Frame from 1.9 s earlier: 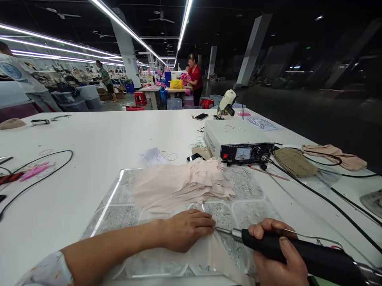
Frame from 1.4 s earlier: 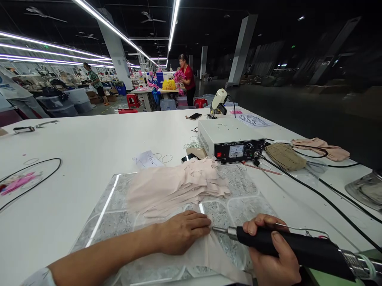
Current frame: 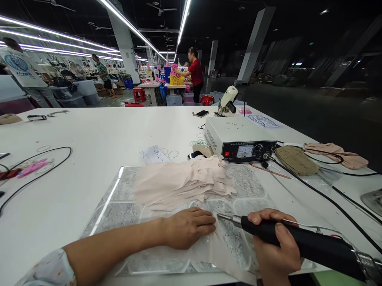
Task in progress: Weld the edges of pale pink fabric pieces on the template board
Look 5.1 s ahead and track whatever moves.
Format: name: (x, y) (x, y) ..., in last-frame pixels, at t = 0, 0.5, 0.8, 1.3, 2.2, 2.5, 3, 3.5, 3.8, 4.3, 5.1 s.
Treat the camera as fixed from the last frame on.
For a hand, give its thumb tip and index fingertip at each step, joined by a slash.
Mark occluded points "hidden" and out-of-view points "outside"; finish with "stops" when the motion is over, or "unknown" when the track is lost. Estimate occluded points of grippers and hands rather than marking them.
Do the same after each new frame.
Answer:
black handheld ultrasonic welding tool: (300, 241) (297, 238) (296, 236) (302, 241) (315, 256) (316, 256) (310, 250) (305, 247) (306, 246) (315, 256) (314, 252)
left hand: (205, 234)/(216, 229) (205, 235)/(216, 230) (205, 235)/(216, 229) (205, 234)/(216, 229) (207, 234)/(219, 229) (206, 236)/(220, 232) (205, 236)/(221, 234) (205, 237)/(221, 233) (205, 236)/(220, 233) (206, 236)/(221, 235) (204, 236)/(221, 236)
right hand: (275, 225)/(274, 220) (271, 223)/(271, 220) (270, 222)/(270, 218) (277, 224)/(276, 221) (291, 239)/(283, 233) (293, 240)/(286, 233) (285, 232)/(280, 227) (278, 229)/(275, 225) (279, 230)/(276, 226) (286, 236)/(281, 232) (282, 235)/(279, 233)

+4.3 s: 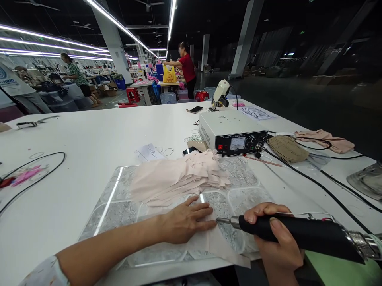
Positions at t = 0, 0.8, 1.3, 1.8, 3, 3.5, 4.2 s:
black handheld ultrasonic welding tool: (297, 233) (295, 230) (315, 247) (317, 250) (343, 277) (338, 279) (336, 282)
left hand: (201, 227)/(215, 224) (200, 226)/(216, 225) (203, 229)/(217, 227) (209, 242)/(220, 236) (201, 226)/(214, 227) (211, 253)/(224, 243) (216, 256)/(224, 245)
right hand: (271, 218)/(267, 215) (268, 217)/(266, 215) (289, 232)/(282, 227) (292, 234)/(284, 229) (318, 257)/(307, 248) (312, 261)/(302, 252) (317, 267)/(306, 255)

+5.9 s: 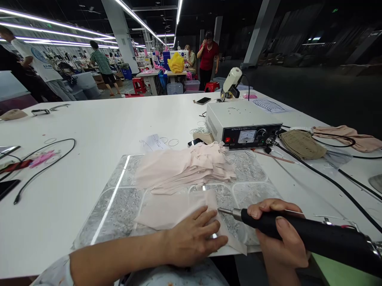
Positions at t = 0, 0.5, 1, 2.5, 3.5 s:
black handheld ultrasonic welding tool: (303, 234) (304, 234) (305, 239) (327, 271) (323, 265)
right hand: (277, 217)/(275, 210) (282, 217)/(278, 211) (282, 224)/(280, 220) (322, 263)/(310, 252) (307, 254)/(301, 245)

